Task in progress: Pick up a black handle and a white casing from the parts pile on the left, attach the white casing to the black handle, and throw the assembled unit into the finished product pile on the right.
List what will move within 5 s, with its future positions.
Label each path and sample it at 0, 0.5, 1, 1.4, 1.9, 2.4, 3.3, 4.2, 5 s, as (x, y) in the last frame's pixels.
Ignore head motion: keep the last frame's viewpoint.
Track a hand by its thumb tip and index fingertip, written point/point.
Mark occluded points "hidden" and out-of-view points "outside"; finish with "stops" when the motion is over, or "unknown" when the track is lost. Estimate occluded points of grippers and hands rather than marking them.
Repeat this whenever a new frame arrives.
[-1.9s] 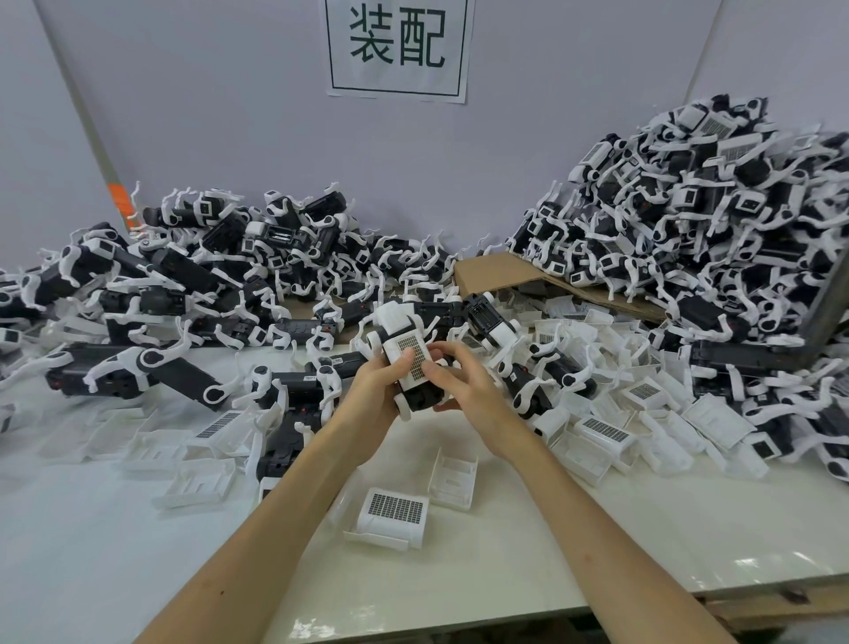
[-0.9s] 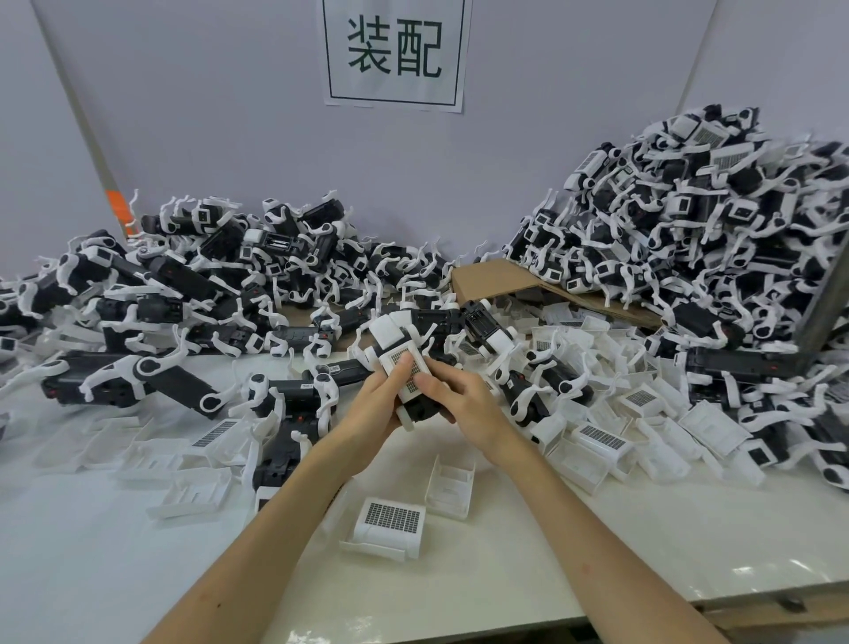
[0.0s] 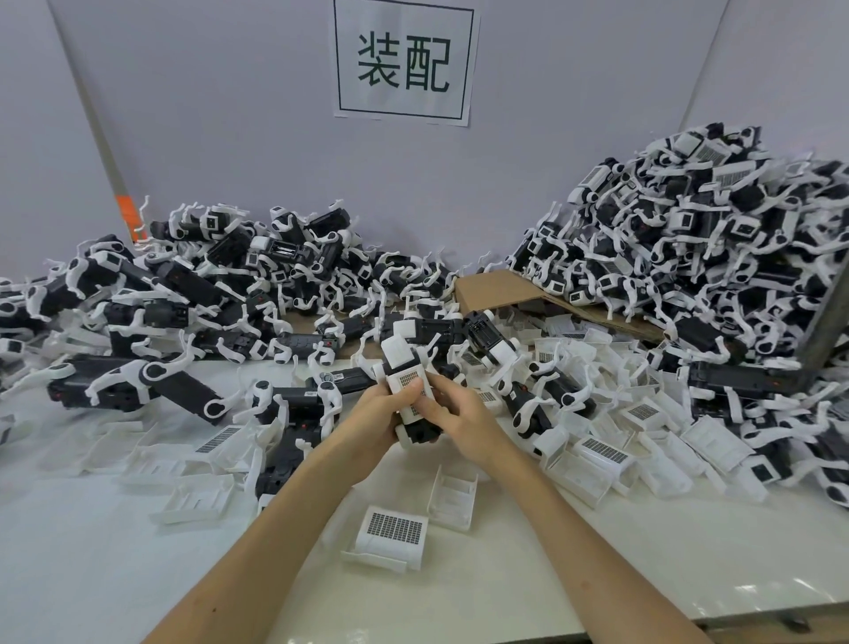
black handle with white legs: (410, 388) (413, 382) (428, 391) (438, 387) (426, 390) (429, 395) (467, 305) hidden hidden
white casing with grid label: (411, 390) (414, 384) (429, 394) (437, 390) (428, 395) (427, 402) (477, 293) hidden hidden
left hand: (422, 383)/(437, 390) (423, 368)/(441, 380) (441, 381)/(451, 381) (461, 402)/(454, 380) (441, 418)/(436, 395) (438, 418)/(434, 397) (346, 348)/(376, 358) (367, 355)/(390, 378) unknown
right hand: (411, 391)/(401, 371) (416, 382)/(411, 372) (420, 387)/(423, 379) (437, 368)/(426, 384) (435, 370)/(422, 384) (442, 390)/(436, 356) (497, 269)/(494, 275) (364, 321)/(385, 290) unknown

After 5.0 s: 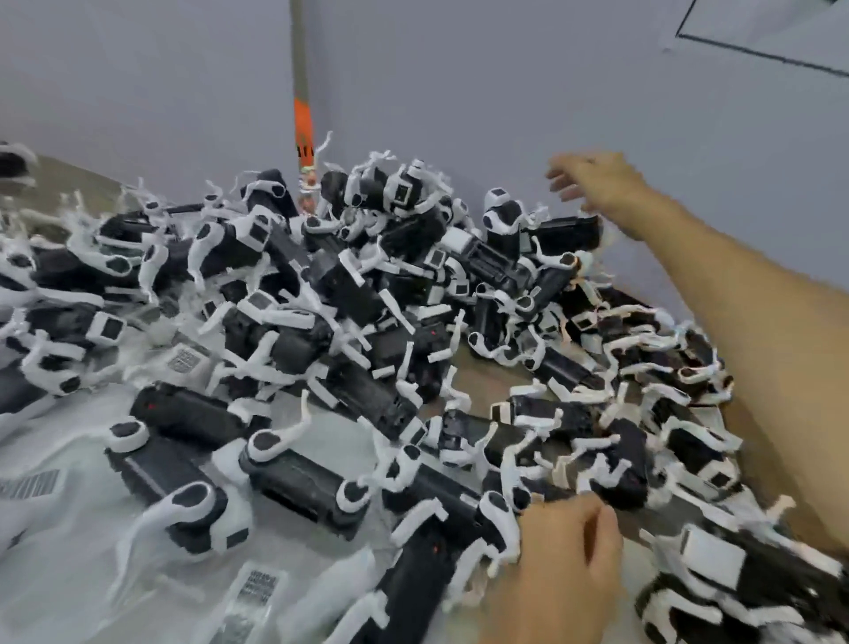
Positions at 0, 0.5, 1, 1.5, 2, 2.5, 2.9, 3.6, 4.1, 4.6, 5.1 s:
black handle with white legs: hidden hidden hidden (824, 580) outside outside outside outside outside outside outside

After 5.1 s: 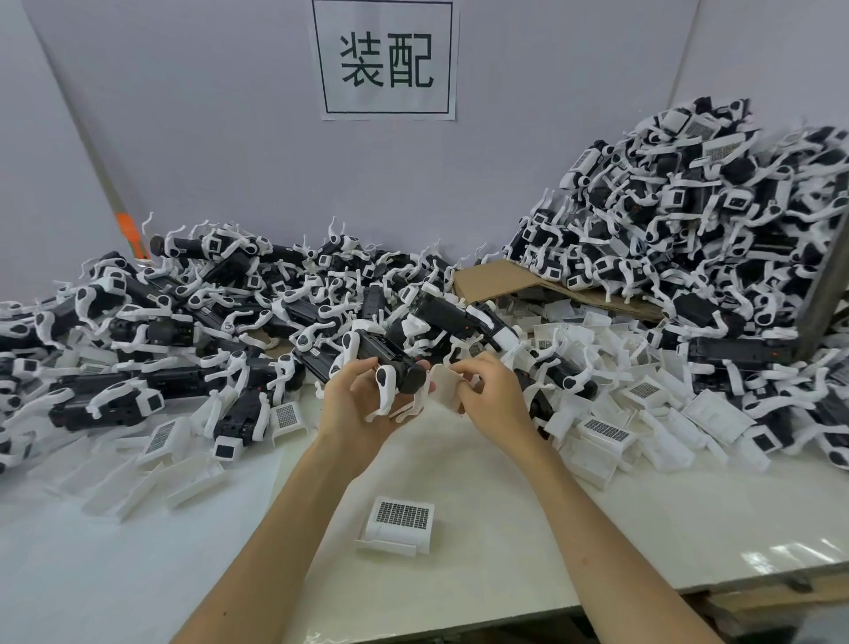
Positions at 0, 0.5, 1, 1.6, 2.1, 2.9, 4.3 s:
black handle with white legs: (387, 360) (423, 376) (431, 375) (421, 375) (420, 376) (417, 387) (425, 392)
white casing with grid label: (448, 385) (467, 358) (442, 355) (425, 360) (424, 367) (417, 388) (424, 394)
left hand: (386, 363)/(416, 373) (419, 377)/(439, 394) (437, 379)/(448, 399) (427, 377)/(437, 389) (426, 375)/(437, 385) (432, 383)/(441, 376) (447, 402)/(436, 387)
right hand: (457, 378)/(443, 372) (467, 362)/(483, 363) (448, 369)/(429, 348) (434, 356)/(420, 333) (437, 359)/(417, 341) (416, 383)/(411, 356) (431, 362)/(431, 349)

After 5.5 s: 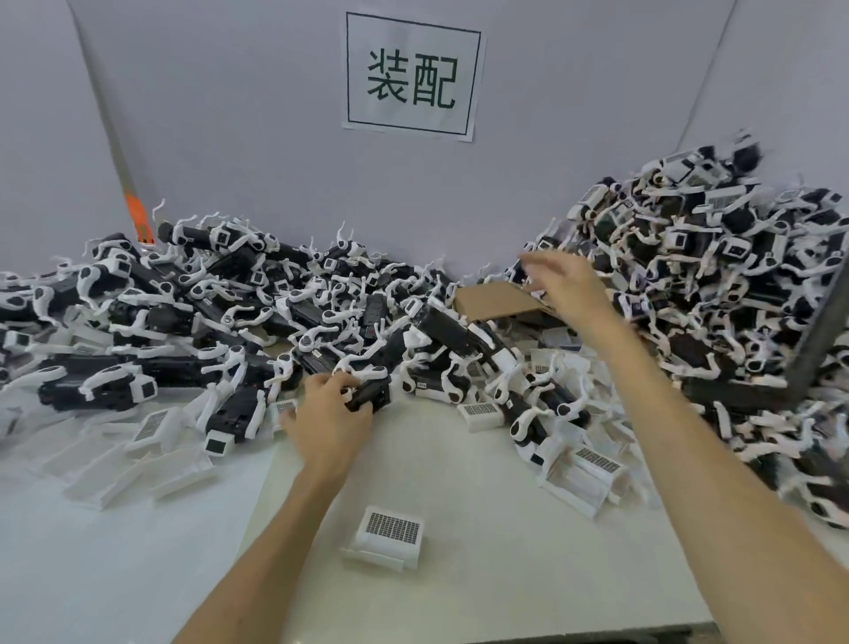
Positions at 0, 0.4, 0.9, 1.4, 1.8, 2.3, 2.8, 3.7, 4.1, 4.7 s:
black handle with white legs: (363, 396) (379, 385) (353, 375) (357, 377) (358, 378) (360, 380) (361, 380) (364, 381) (357, 367) (405, 379)
white casing with grid label: (387, 536) (387, 536) (388, 538) (422, 450) (435, 411) (434, 415) (429, 416) (395, 443) (431, 416) (441, 409)
left hand: (363, 400)/(359, 382) (370, 378)/(370, 369) (339, 374)/(338, 366) (337, 372)/(331, 365) (340, 373)/(331, 367) (353, 365)/(343, 361) (351, 360)/(344, 357) (344, 377)/(336, 371) (344, 367)/(344, 361) (394, 378)/(395, 366)
right hand: (528, 268)/(519, 252) (410, 407)/(399, 397) (362, 528)/(345, 489) (385, 455)/(390, 433) (430, 389)/(427, 403) (407, 421)/(436, 432) (396, 425)/(421, 428) (407, 425)/(418, 437) (419, 417)/(422, 395) (421, 397)/(438, 381)

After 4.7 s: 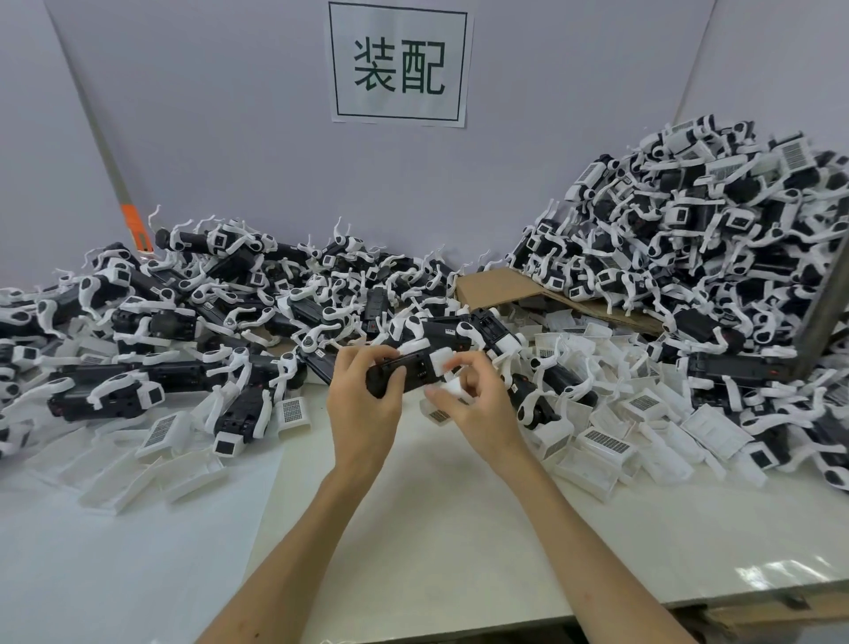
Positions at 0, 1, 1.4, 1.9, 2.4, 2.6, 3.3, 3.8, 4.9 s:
black handle with white legs: (409, 370) (421, 380) (440, 374) (440, 381) (442, 395) (445, 400) (454, 387) (457, 387) (429, 374)
white casing with grid label: (446, 398) (457, 385) (477, 383) (477, 392) (466, 401) (477, 400) (490, 396) (469, 379) (430, 372)
left hand: (397, 370)/(397, 358) (399, 373)/(418, 364) (422, 383)/(436, 366) (416, 374)/(428, 378) (435, 418)/(446, 409) (442, 409)/(451, 410) (453, 409)/(456, 395) (449, 407)/(447, 390) (433, 376)/(441, 379)
right hand: (425, 387)/(442, 370) (451, 363)/(451, 364) (479, 353)/(470, 358) (464, 357)/(473, 368) (467, 390)/(459, 365) (480, 397)/(467, 367) (489, 391)/(487, 355) (460, 378)/(477, 343) (438, 370)/(441, 357)

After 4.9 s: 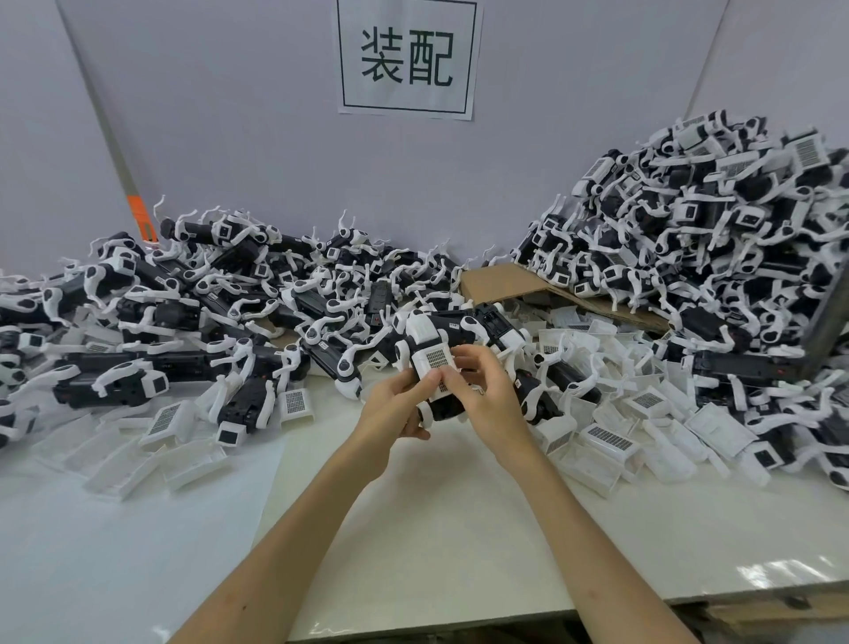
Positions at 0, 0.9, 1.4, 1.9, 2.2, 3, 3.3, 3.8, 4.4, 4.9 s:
black handle with white legs: (432, 368) (447, 375) (452, 375) (437, 384) (419, 394) (710, 93) stops
white casing with grid label: (434, 365) (448, 378) (452, 374) (442, 375) (426, 391) (730, 80) hidden hidden hidden hidden
black handle with white legs: (448, 327) (448, 327) (448, 327) (448, 327) (448, 327) (448, 327) (448, 327) (417, 342) (385, 369) (404, 380)
left hand: (436, 369)/(445, 373) (460, 396)/(459, 381) (460, 388)/(464, 382) (417, 363)/(428, 394) (372, 359)/(376, 382) (358, 355)/(379, 377) (366, 365)/(384, 382) (370, 363)/(391, 385) (384, 359)/(413, 370) (410, 379)/(420, 384)
right hand: (442, 364)/(444, 351) (451, 359)/(432, 368) (465, 354)/(447, 371) (470, 353)/(453, 363) (451, 371)/(432, 368) (601, 204)/(606, 187) (464, 316)/(492, 272) (442, 361)/(437, 338) (399, 388)/(402, 369) (464, 394)/(451, 393)

